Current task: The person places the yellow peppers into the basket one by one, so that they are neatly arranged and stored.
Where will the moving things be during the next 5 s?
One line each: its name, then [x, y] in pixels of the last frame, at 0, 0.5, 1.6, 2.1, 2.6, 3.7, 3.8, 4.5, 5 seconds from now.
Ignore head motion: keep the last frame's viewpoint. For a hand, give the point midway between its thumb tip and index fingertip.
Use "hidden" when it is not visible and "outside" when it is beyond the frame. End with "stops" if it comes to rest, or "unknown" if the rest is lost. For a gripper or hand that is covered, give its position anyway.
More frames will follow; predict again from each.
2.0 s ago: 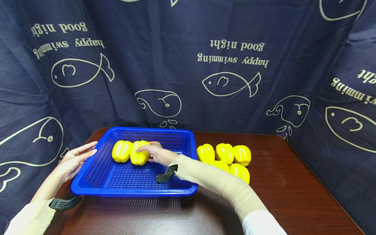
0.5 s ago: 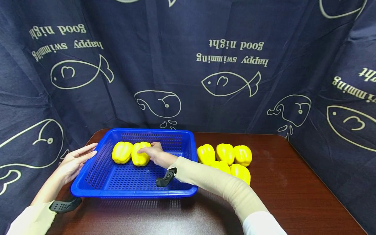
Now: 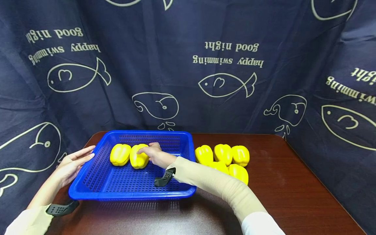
right hand: [142, 150] [145, 147] [157, 143] [168, 144] [179, 146] [211, 145] [214, 145] [233, 148] [243, 151]

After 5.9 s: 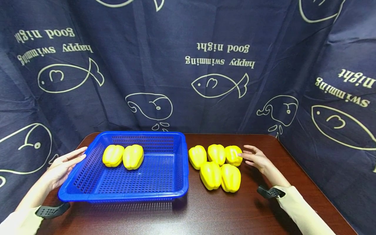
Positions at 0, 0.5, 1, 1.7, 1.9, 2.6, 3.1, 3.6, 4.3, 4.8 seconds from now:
yellow bell pepper: [233, 155] [233, 155] [233, 155] [233, 156] [233, 156] [234, 155] [238, 150] [236, 149] [224, 150] [214, 148]
right hand: [243, 151] [239, 150] [238, 150] [237, 153] [237, 154] [237, 153] [242, 147] [242, 146] [229, 146] [218, 145]

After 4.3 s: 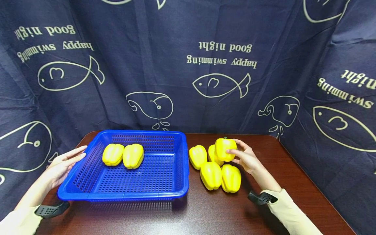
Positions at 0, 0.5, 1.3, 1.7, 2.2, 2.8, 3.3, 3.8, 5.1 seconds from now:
yellow bell pepper: [226, 150] [215, 148] [196, 145] [185, 143] [171, 139] [157, 138] [153, 142] [149, 145] [151, 152]
right hand: [229, 147] [219, 145] [201, 141] [189, 138] [175, 133] [160, 133] [154, 137] [150, 140] [152, 148]

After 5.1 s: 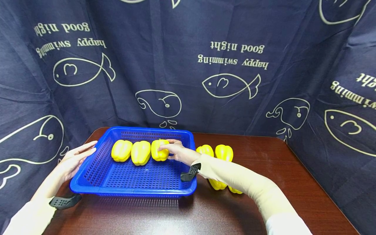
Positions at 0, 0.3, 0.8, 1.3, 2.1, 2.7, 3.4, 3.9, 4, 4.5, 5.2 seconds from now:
right hand: [161, 146] [160, 148] [161, 149] [162, 149] [164, 147] [167, 140] [178, 137] [193, 141] [195, 142] [208, 150] [235, 154]

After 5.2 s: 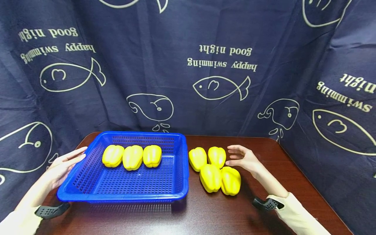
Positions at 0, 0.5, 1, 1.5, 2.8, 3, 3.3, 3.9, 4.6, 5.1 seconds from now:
yellow bell pepper: [230, 181] [230, 181] [230, 181] [230, 181] [225, 176] [226, 176] [227, 176] [226, 170] [222, 166] [213, 162]
right hand: [227, 155] [234, 164] [234, 169] [233, 172] [232, 177] [233, 177] [235, 175] [236, 170] [235, 164] [226, 162]

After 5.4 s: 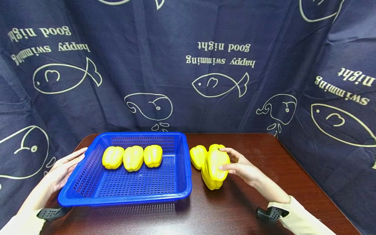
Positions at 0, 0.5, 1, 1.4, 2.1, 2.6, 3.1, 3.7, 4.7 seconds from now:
yellow bell pepper: [218, 165] [207, 164] [194, 161] [184, 160] [166, 159] [153, 158] [139, 158] [130, 159] [113, 171]
right hand: [220, 160] [209, 158] [198, 154] [188, 154] [170, 151] [156, 149] [143, 151] [132, 153] [116, 165]

